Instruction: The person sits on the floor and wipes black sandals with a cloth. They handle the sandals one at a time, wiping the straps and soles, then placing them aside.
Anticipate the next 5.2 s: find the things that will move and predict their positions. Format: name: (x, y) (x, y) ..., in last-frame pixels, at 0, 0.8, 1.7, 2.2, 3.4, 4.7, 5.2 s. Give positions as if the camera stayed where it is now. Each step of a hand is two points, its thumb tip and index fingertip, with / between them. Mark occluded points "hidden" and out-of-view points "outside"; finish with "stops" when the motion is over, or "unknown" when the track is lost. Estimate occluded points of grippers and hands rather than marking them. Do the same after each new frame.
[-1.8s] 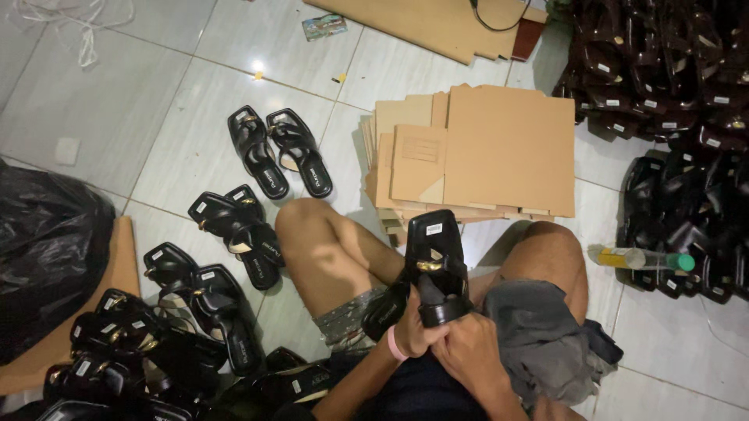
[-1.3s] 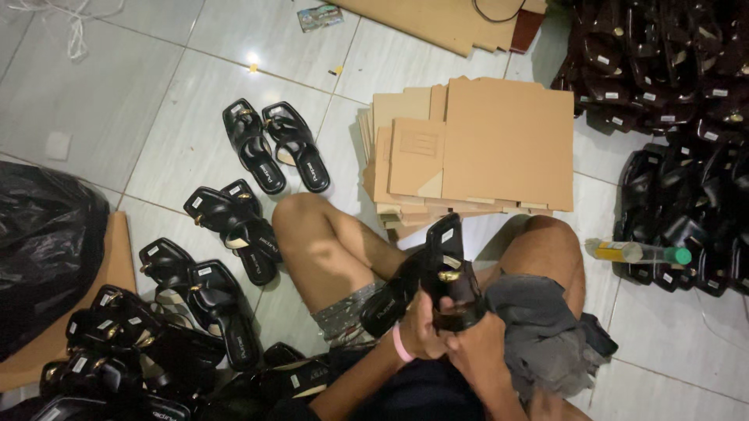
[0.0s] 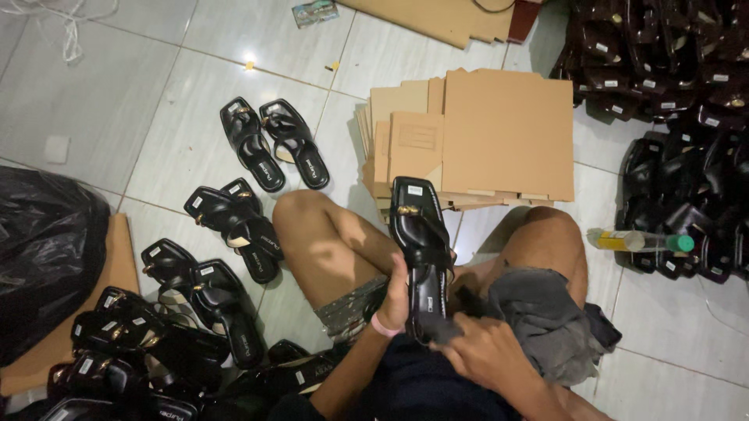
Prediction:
black sandal with gold buckle: (423, 255) (416, 254) (430, 258) (444, 251) (433, 268) (436, 289) (432, 302)
small dark grey cloth: (439, 329) (446, 284) (439, 306) (447, 308) (496, 323) (482, 304) (473, 280)
left hand: (391, 252)/(452, 258) (388, 253)/(446, 251) (393, 273)/(428, 243) (419, 262)/(443, 255) (438, 287)/(447, 260) (436, 286)/(446, 275) (442, 306)/(447, 297)
right hand: (436, 351)/(452, 343) (440, 302)/(450, 290) (434, 325)/(442, 310) (446, 329)/(460, 327) (484, 336)/(488, 321) (475, 324)/(485, 310) (467, 305)/(487, 298)

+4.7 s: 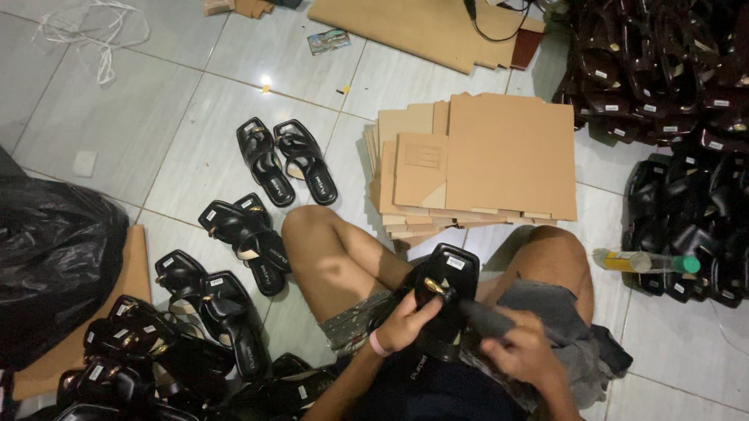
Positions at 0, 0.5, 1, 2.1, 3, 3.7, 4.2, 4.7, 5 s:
black sandal with gold buckle: (440, 304) (436, 317) (440, 317) (435, 329) (387, 299) (290, 291) stops
black sandal with gold buckle: (400, 295) (400, 295) (400, 295) (400, 295) (400, 295) (441, 277) (450, 292) (436, 270) (427, 281)
small dark grey cloth: (486, 319) (477, 296) (476, 298) (472, 302) (505, 306) (748, 336) (694, 275) (693, 292) hidden
clear bottle with green cap: (650, 262) (650, 262) (650, 262) (650, 262) (650, 262) (650, 262) (670, 253) (641, 259) (614, 258)
left hand: (440, 302)/(450, 290) (446, 322)/(451, 312) (447, 310)/(446, 271) (438, 302)/(441, 274) (375, 279)/(370, 262) (432, 315)/(413, 262) (441, 311)/(431, 278) (431, 293)/(421, 251) (426, 298)/(406, 257)
right hand: (479, 340)/(490, 325) (471, 321)/(492, 314) (473, 320)/(491, 317) (475, 326)/(499, 321) (501, 327)/(514, 323) (708, 323)/(736, 329) (660, 260)/(696, 269) (685, 260)/(699, 280) (514, 175)/(549, 175)

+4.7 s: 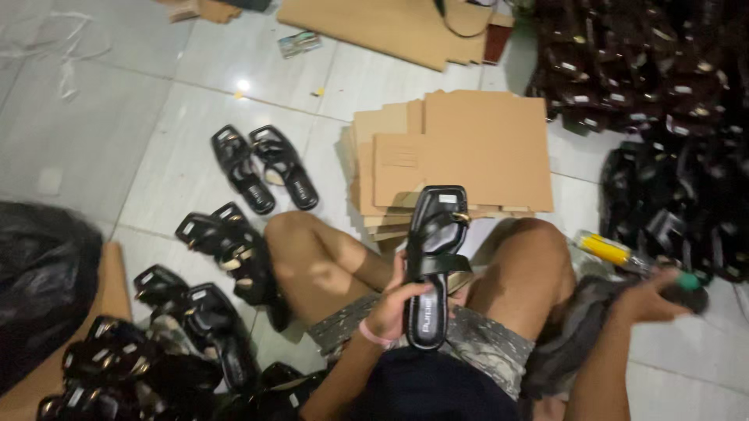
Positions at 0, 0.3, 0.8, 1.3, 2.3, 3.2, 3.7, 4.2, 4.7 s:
black sandal with gold buckle: (273, 302) (273, 302) (273, 302) (283, 231) (250, 239) (256, 253) stops
black sandal with gold buckle: (435, 264) (427, 276) (383, 293) (383, 293) (383, 293) (402, 307) (404, 306) (405, 316) (408, 319)
small dark grey cloth: (688, 297) hidden hidden hidden (579, 311) (409, 326) (412, 312) (428, 323) (438, 325)
large grey rag: (573, 333) (573, 333) hidden hidden (560, 338) (532, 356) stops
clear bottle with green cap: (638, 262) (613, 259) (573, 255) (615, 263) stops
left hand: (429, 287)/(421, 246) (424, 293)/(405, 251) (264, 309)/(234, 297) (299, 284)/(255, 265) (284, 272)/(240, 267) (391, 310)/(383, 283) (396, 313)/(385, 287) (388, 329)/(383, 288) (395, 347)/(382, 289)
right hand: (681, 265)/(695, 285) (516, 175)/(551, 176) (423, 167)/(446, 152) (563, 265)/(585, 254) (558, 304)/(564, 310) (412, 347)/(416, 343) (412, 331)/(421, 326) (437, 341)/(437, 336) (450, 345)/(458, 341)

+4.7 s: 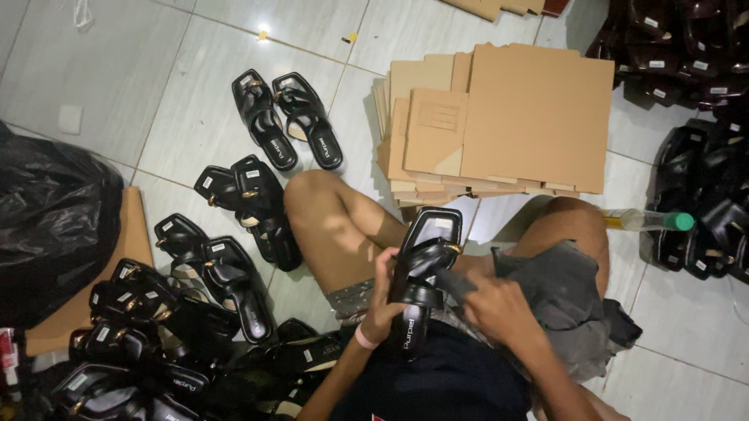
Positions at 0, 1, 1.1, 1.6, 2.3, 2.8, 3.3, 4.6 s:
black sandal with gold buckle: (424, 278) (436, 247) (439, 250) (436, 245) (430, 241) (427, 225) (445, 246) (463, 258)
small dark grey cloth: (454, 284) (447, 280) (451, 286) (459, 302) (455, 342) (449, 311) (491, 311) (485, 292)
left hand: (412, 306)/(398, 248) (433, 275)/(411, 218) (432, 277)/(412, 220) (423, 268)/(408, 211) (421, 264)/(401, 209) (442, 273)/(391, 219) (413, 263)/(423, 219) (485, 331)/(446, 232)
right hand: (466, 304)/(474, 300) (448, 299)/(450, 289) (451, 303)/(453, 294) (461, 328)/(457, 316) (466, 364)/(467, 355) (447, 335)/(444, 319) (478, 320)/(486, 306) (477, 323)/(516, 317)

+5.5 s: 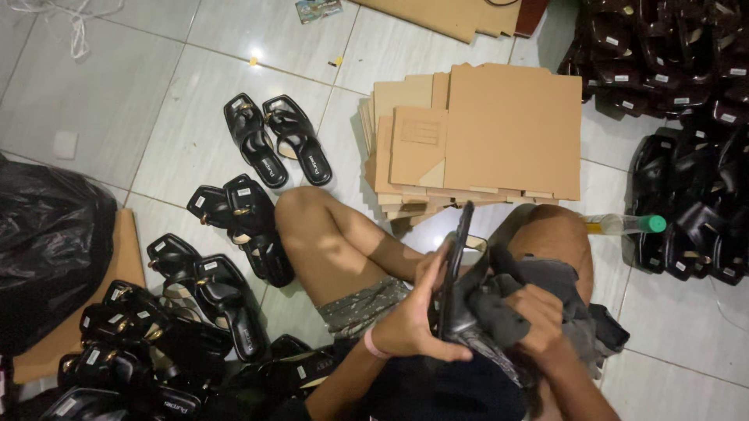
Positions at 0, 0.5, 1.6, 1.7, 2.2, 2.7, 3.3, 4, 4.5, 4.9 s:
black sandal with gold buckle: (460, 276) (450, 266) (442, 271) (444, 276) (458, 254) (449, 252) (446, 258) (447, 260) (375, 255) (199, 251)
small dark grey cloth: (496, 316) (469, 333) (475, 320) (473, 323) (464, 321) (478, 306) (486, 270) (489, 272) (488, 249) (481, 241)
left hand: (468, 360)/(443, 244) (461, 341)/(434, 235) (426, 265)/(429, 236) (421, 261)/(432, 237) (450, 283)/(438, 250) (456, 292)/(434, 254) (442, 295)/(428, 259) (445, 295)/(425, 263) (366, 269)/(338, 248) (212, 268)/(175, 254)
right hand: (492, 318)/(494, 306) (471, 351)/(493, 339) (451, 325)/(468, 315) (449, 337)/(467, 318) (445, 359)/(461, 317) (460, 335)/(477, 301) (458, 298)/(491, 291) (460, 289)/(490, 275) (481, 258)/(488, 260) (471, 246)/(475, 242)

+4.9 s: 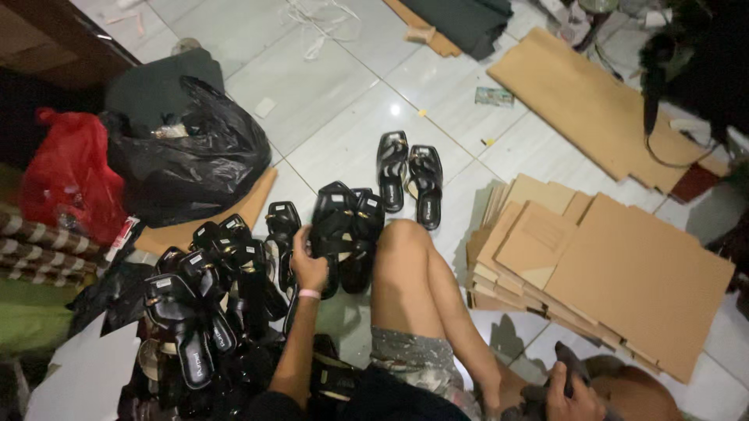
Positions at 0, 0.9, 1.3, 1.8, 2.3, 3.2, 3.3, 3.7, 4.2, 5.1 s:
black sandal with gold buckle: (363, 237) (341, 222) (306, 163) (298, 167) stops
black sandal with gold buckle: (332, 234) (306, 220) (268, 158) (278, 185) stops
small dark grey cloth: (570, 365) (550, 354) (554, 342) (520, 315) (520, 321) (528, 331) (530, 331) (534, 335) (542, 342) (506, 357)
black sandal with gold buckle: (350, 209) (350, 209) (350, 209) (350, 209) (349, 218) (382, 230) (382, 230) (349, 224) stops
black sandal with gold buckle: hidden hidden (340, 193) (340, 193) (340, 193) (342, 223) (343, 221) (312, 218) (310, 233) (299, 229)
left hand: (327, 252)/(310, 227) (318, 226)/(313, 215) (295, 155)/(286, 147) (326, 211)/(305, 207) (343, 234)/(338, 229) (382, 240)/(369, 222) (383, 236)/(370, 219) (336, 224)/(317, 224) (361, 241)/(341, 234) (342, 256)/(335, 248)
right hand: (557, 364)/(562, 363) (540, 360)/(538, 344) (523, 318)/(531, 307) (417, 276)/(419, 253) (427, 283)/(427, 253) (428, 295)/(432, 274) (427, 294)/(432, 275) (457, 302)/(461, 289) (518, 322)/(523, 316) (490, 350)/(491, 344)

